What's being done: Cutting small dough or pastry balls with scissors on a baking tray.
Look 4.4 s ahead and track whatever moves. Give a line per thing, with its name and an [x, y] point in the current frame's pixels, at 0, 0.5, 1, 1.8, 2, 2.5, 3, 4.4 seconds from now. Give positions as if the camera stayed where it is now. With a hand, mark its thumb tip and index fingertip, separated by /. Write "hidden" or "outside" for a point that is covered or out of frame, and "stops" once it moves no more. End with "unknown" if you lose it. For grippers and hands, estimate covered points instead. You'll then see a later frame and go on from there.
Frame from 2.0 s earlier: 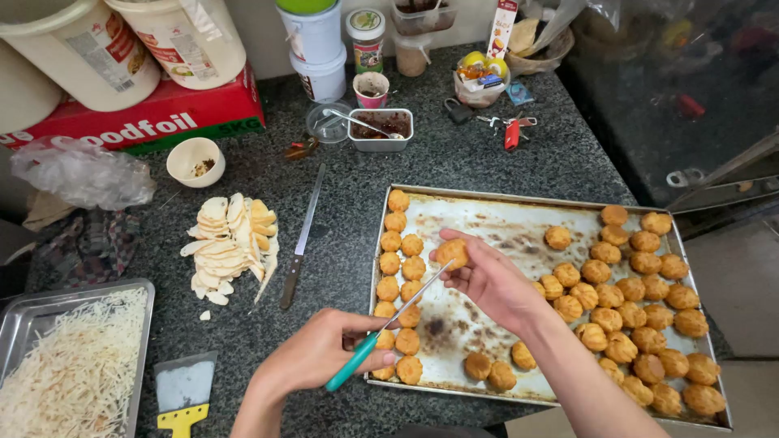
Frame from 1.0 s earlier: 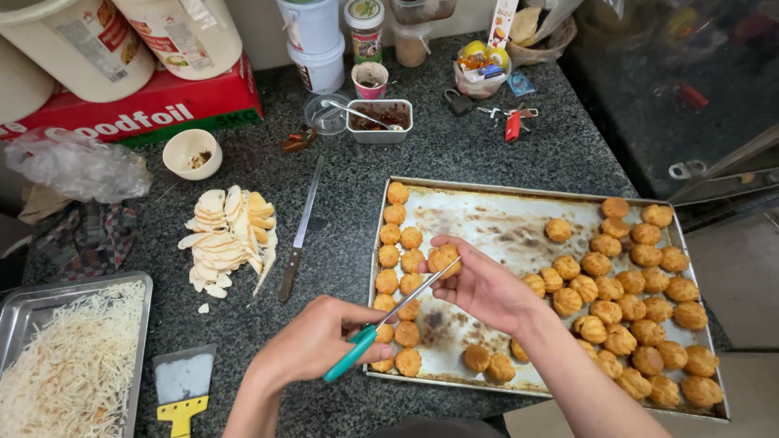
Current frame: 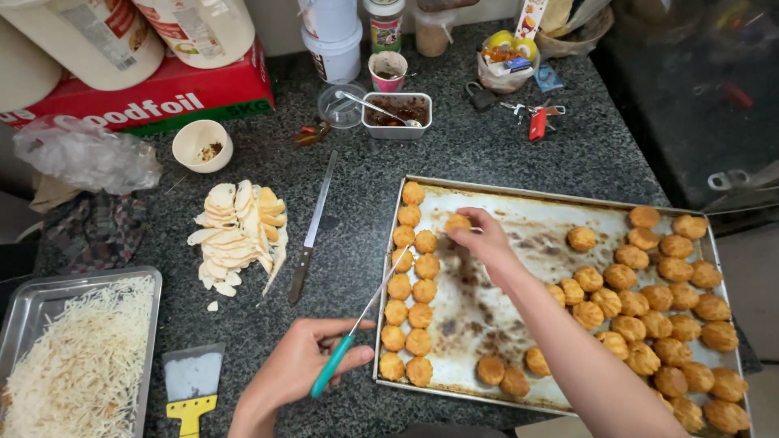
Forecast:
teal-handled scissors: [353, 331] [360, 321] [408, 295] [399, 333] [399, 337] [398, 334] [405, 333] [359, 318]
golden pastry ball: [458, 226] [435, 223] stops
golden pastry ball: [581, 238] [581, 238] [593, 243] [492, 248] [491, 254] [492, 258] [481, 268] [468, 208]
left hand: [368, 360]/[371, 331] [375, 348]/[376, 321] [423, 318]/[411, 294] [411, 368]/[420, 336] [412, 372]/[416, 338] [409, 367]/[410, 333] [413, 369]/[410, 331] [373, 347]/[374, 321]
right hand: [454, 234]/[456, 213] [463, 220]/[478, 201] [588, 254]/[599, 231] [510, 237]/[473, 219] [508, 239]/[473, 222] [509, 243]/[475, 231] [495, 253]/[464, 244] [464, 215]/[469, 196]

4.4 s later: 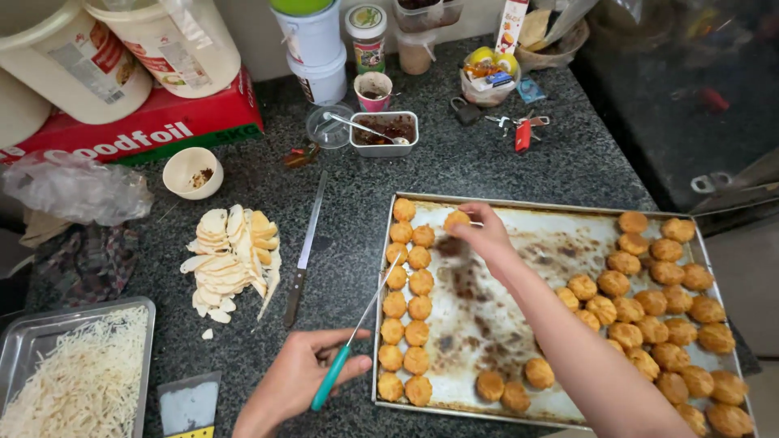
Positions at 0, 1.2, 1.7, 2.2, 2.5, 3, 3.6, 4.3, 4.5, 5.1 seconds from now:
teal-handled scissors: [351, 338] [394, 381] [412, 432] [410, 422] [393, 409] [383, 415] [398, 420] [383, 429] [379, 430] outside
golden pastry ball: [458, 223] [440, 226] stops
golden pastry ball: [489, 386] [494, 395] [516, 313] [498, 307] [479, 312] [460, 339] [465, 356] [470, 358] [467, 357] outside
left hand: [365, 368]/[367, 340] [411, 411]/[399, 379] outside/[418, 428] outside/[432, 417] outside/[416, 410] outside/[395, 412] outside/[407, 410] outside/[406, 424] outside/[395, 431] outside
right hand: [455, 230]/[459, 210] [488, 413]/[489, 376] [529, 305]/[511, 291] [517, 278]/[475, 276] [497, 280]/[461, 273] [473, 308]/[440, 284] [478, 314]/[441, 302] [478, 320]/[450, 306] [467, 343]/[451, 316] [466, 405]/[467, 365]

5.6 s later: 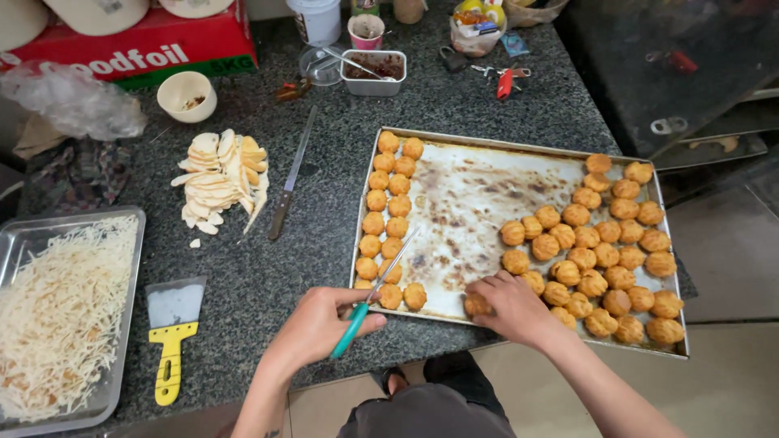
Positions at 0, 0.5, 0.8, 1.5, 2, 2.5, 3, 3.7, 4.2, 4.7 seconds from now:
teal-handled scissors: [368, 301] [373, 299] [380, 294] [378, 297] [385, 292] [380, 295] [376, 301] [353, 297] [355, 299] [371, 289]
golden pastry ball: [476, 304] [484, 228] [471, 212] [467, 218] [449, 230] [446, 230] [449, 227] [430, 262] [417, 273] [417, 273]
left hand: [378, 326]/[371, 302] [387, 325]/[392, 304] [392, 327]/[401, 300] [388, 326]/[394, 298] [391, 325]/[389, 290] [384, 328]/[387, 294] [388, 332]/[397, 301] [365, 324]/[366, 305] [369, 326]/[366, 302] [387, 315]/[381, 291]
right hand: [478, 319]/[472, 292] [498, 231]/[474, 203] [488, 204]/[459, 193] [481, 203]/[452, 196] [463, 217]/[434, 211] [458, 215]/[428, 210] [461, 214]/[434, 206] [425, 269]/[426, 253] [456, 250]/[463, 235] [518, 237]/[515, 212]

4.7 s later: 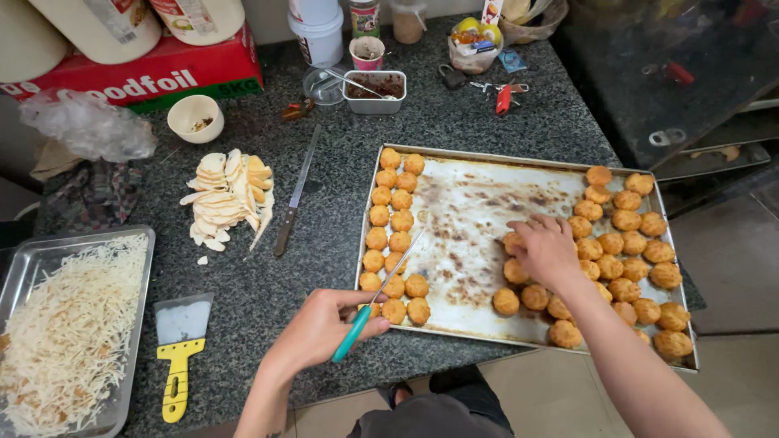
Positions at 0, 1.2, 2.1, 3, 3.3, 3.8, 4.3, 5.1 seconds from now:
teal-handled scissors: [370, 303] [371, 315] [375, 313] [374, 315] [362, 304] [366, 321] [340, 311] [371, 302]
golden pastry ball: [514, 243] [448, 246] [434, 253] [436, 251] [437, 248] [436, 244] [420, 252] [418, 263]
left hand: [385, 330]/[380, 305] [386, 343]/[392, 315] [381, 344]/[381, 311] [384, 345]/[390, 316] [376, 332]/[382, 307] [367, 355]/[379, 327] [351, 339]/[345, 313] [378, 329]/[374, 304]
right hand: [517, 249]/[514, 225] [471, 222]/[441, 211] [457, 233]/[431, 228] [456, 238]/[427, 227] [459, 238]/[432, 227] [462, 243]/[432, 229] [423, 266]/[425, 244] [505, 282]/[522, 261]

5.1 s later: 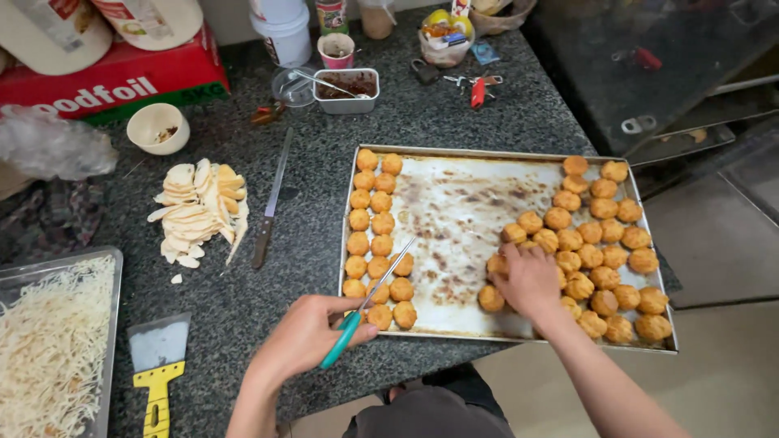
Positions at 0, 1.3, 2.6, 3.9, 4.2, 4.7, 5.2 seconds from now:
teal-handled scissors: [360, 308] [364, 308] [369, 310] [341, 317] [331, 333] [361, 306] [407, 288]
golden pastry ball: [498, 265] [448, 229] [424, 253] [439, 238] [418, 234] [408, 236] [408, 236]
golden pastry ball: [492, 298] [492, 298] [492, 298] [492, 298] [492, 298] [492, 298] [501, 233]
left hand: [369, 336]/[363, 309] [380, 336]/[384, 313] [375, 343]/[375, 310] [359, 344]/[361, 318] [347, 360]/[345, 333] [379, 329]/[378, 307] [430, 307]/[419, 288]
right hand: [494, 274]/[509, 252] [466, 215]/[432, 203] [440, 242]/[414, 226] [441, 245]/[435, 223] [416, 240]/[418, 221] [474, 262]/[474, 255] [502, 250]/[497, 224]

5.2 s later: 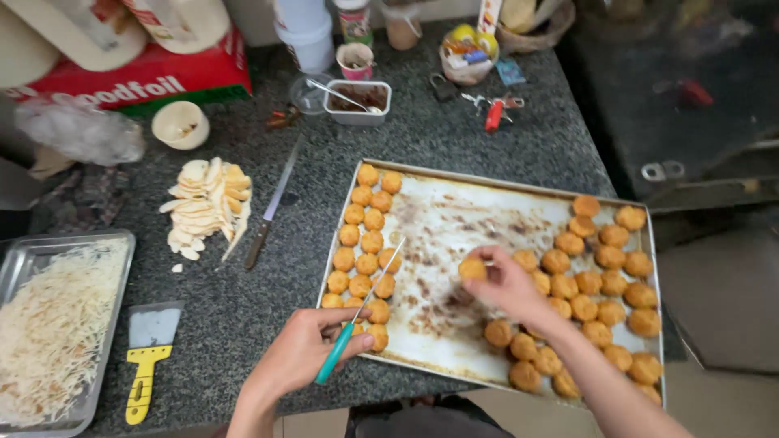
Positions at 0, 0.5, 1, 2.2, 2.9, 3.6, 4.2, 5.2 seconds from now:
teal-handled scissors: [353, 320] [344, 299] [338, 284] [333, 287] [328, 292] [297, 282] [308, 283] [326, 290]
golden pastry ball: [472, 269] [444, 206] [431, 212] [410, 232] [404, 236] [411, 219] [387, 237] [387, 237]
golden pastry ball: [525, 260] [525, 260] [525, 260] [525, 260] [525, 260] [525, 260] [525, 260] [435, 221]
left hand: [370, 345]/[368, 320] [358, 325]/[363, 302] [345, 313]/[354, 290] [333, 317]/[342, 286] [327, 323]/[340, 295] [308, 307]/[319, 285] [316, 308]/[322, 288] [334, 316]/[342, 294]
right hand: [471, 287]/[471, 257] [467, 205]/[438, 187] [458, 199]/[423, 194] [424, 224]/[402, 214] [419, 223]/[391, 218] [413, 226]/[414, 207] [431, 238]/[439, 220] [453, 216]/[444, 206]

